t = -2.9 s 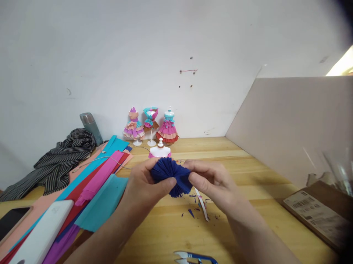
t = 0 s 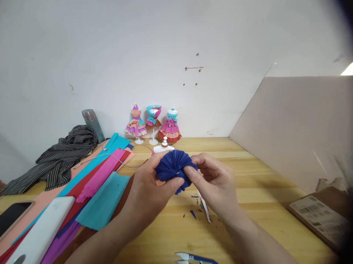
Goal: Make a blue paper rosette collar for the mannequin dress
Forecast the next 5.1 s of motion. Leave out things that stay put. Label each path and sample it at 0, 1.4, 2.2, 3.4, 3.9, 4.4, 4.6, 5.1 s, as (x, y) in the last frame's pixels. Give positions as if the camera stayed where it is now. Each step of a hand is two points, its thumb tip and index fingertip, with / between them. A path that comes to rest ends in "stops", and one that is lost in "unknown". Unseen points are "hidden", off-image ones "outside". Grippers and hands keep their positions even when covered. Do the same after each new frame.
blue pleated paper rosette: (176, 170) (175, 167) (191, 160) (195, 149) (190, 144) (180, 160) (178, 172) (175, 165)
mini mannequin with pink top and peach skirt: (162, 150) (162, 150) (162, 150) (162, 172) (164, 178) (169, 186) (168, 187) (169, 184)
left hand: (183, 178)/(176, 152) (178, 170)/(175, 155) (179, 194)/(175, 151) (159, 149)/(165, 148) (156, 153)/(163, 154) (157, 178)/(171, 181) (153, 183)/(165, 183) (153, 190)/(168, 185)
right hand: (185, 166)/(186, 173) (194, 160)/(190, 152) (190, 172)/(190, 153) (195, 154)/(194, 147) (189, 149)/(188, 145) (179, 165)/(181, 162) (177, 175)/(176, 171) (174, 168)/(173, 166)

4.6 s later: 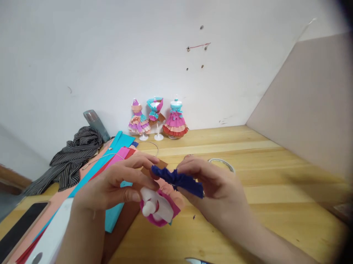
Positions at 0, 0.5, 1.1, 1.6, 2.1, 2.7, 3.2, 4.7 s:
blue pleated paper rosette: (177, 180) (174, 169) (171, 177) (172, 180) (174, 151) (175, 151) (172, 148) (186, 170)
mini mannequin with pink top and peach skirt: (162, 203) (164, 199) (162, 195) (166, 193) (171, 200) (172, 192) (168, 184) (182, 206)
left hand: (146, 195)/(162, 193) (147, 202)/(165, 196) (149, 191)/(163, 188) (154, 188)/(161, 185) (163, 161)/(167, 164) (165, 165)/(169, 164) (158, 158)/(161, 157) (172, 186)/(184, 179)
right hand: (176, 182)/(174, 180) (175, 172)/(172, 171) (166, 180)/(168, 179) (172, 181)/(166, 180) (179, 172)/(168, 157) (182, 155)/(177, 159) (179, 157)/(185, 161) (180, 177)/(195, 185)

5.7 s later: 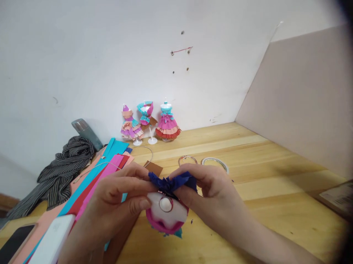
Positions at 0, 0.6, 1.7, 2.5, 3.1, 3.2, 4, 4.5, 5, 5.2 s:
blue pleated paper rosette: (172, 183) (168, 165) (157, 162) (154, 161) (154, 161) (154, 161) (151, 163) (153, 167) stops
mini mannequin with pink top and peach skirt: (167, 214) (163, 207) (156, 207) (153, 204) (153, 204) (153, 204) (151, 207) (147, 214) (152, 214) (151, 214)
left hand: (154, 202)/(162, 191) (154, 180)/(160, 176) (150, 179)/(154, 152) (146, 177)/(150, 154) (146, 177)/(151, 159) (145, 178)/(149, 154) (145, 182)/(156, 159) (144, 186)/(155, 161) (148, 186)/(160, 160) (147, 183)/(160, 166)
right hand: (176, 186)/(165, 190) (169, 186)/(167, 181) (161, 180)/(160, 168) (162, 176)/(165, 178) (162, 175)/(160, 172) (163, 176)/(162, 174) (163, 176)/(162, 176) (161, 164)/(162, 165) (147, 165)/(160, 170) (147, 164)/(162, 169)

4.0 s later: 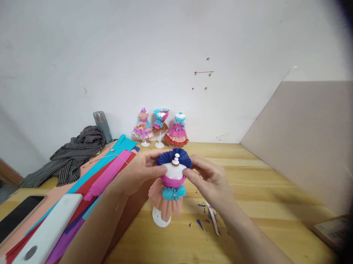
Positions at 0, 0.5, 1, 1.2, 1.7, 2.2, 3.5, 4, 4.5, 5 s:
left hand: (173, 168)/(179, 154) (174, 169)/(179, 155) (174, 171)/(181, 155) (174, 169)/(181, 160) (173, 168)/(182, 159) (172, 167)/(181, 157) (171, 165)/(178, 161) (172, 164)/(177, 159) (172, 159)/(178, 155) (174, 161)/(179, 153)
right hand: (183, 169)/(180, 170) (185, 158)/(182, 160) (177, 155)/(182, 163) (179, 153)/(184, 162) (191, 162)/(184, 162) (180, 154)/(177, 152) (163, 150)/(177, 151) (178, 158)/(178, 158) (189, 153)/(186, 157) (189, 162)/(184, 154)

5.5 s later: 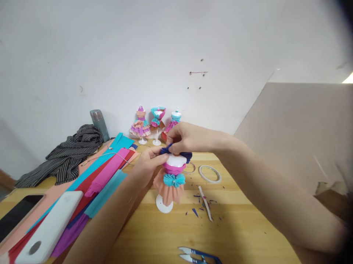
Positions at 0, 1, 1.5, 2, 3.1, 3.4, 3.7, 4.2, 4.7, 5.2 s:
right hand: (173, 151)/(176, 152) (173, 146)/(181, 148) (176, 142)/(180, 147) (183, 150)/(187, 158) (181, 161)/(180, 158) (183, 160)/(181, 155) (183, 161)/(181, 155) (180, 162)/(178, 151) (182, 161)/(183, 162) (182, 161)/(179, 151)

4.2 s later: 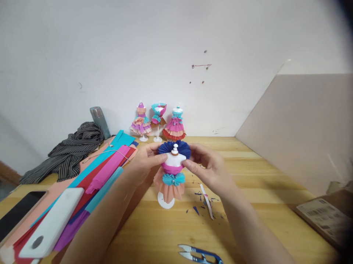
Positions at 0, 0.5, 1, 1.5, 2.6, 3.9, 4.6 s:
left hand: (171, 156)/(176, 149) (173, 155)/(180, 149) (173, 158)/(175, 145) (168, 155)/(168, 152) (172, 158)/(175, 147) (174, 148)/(171, 152) (168, 145)/(170, 155)
right hand: (180, 160)/(178, 149) (182, 159)/(183, 160) (182, 159)/(179, 149) (183, 159)/(182, 157) (182, 159)/(178, 152) (180, 162)/(176, 163) (180, 160)/(173, 155)

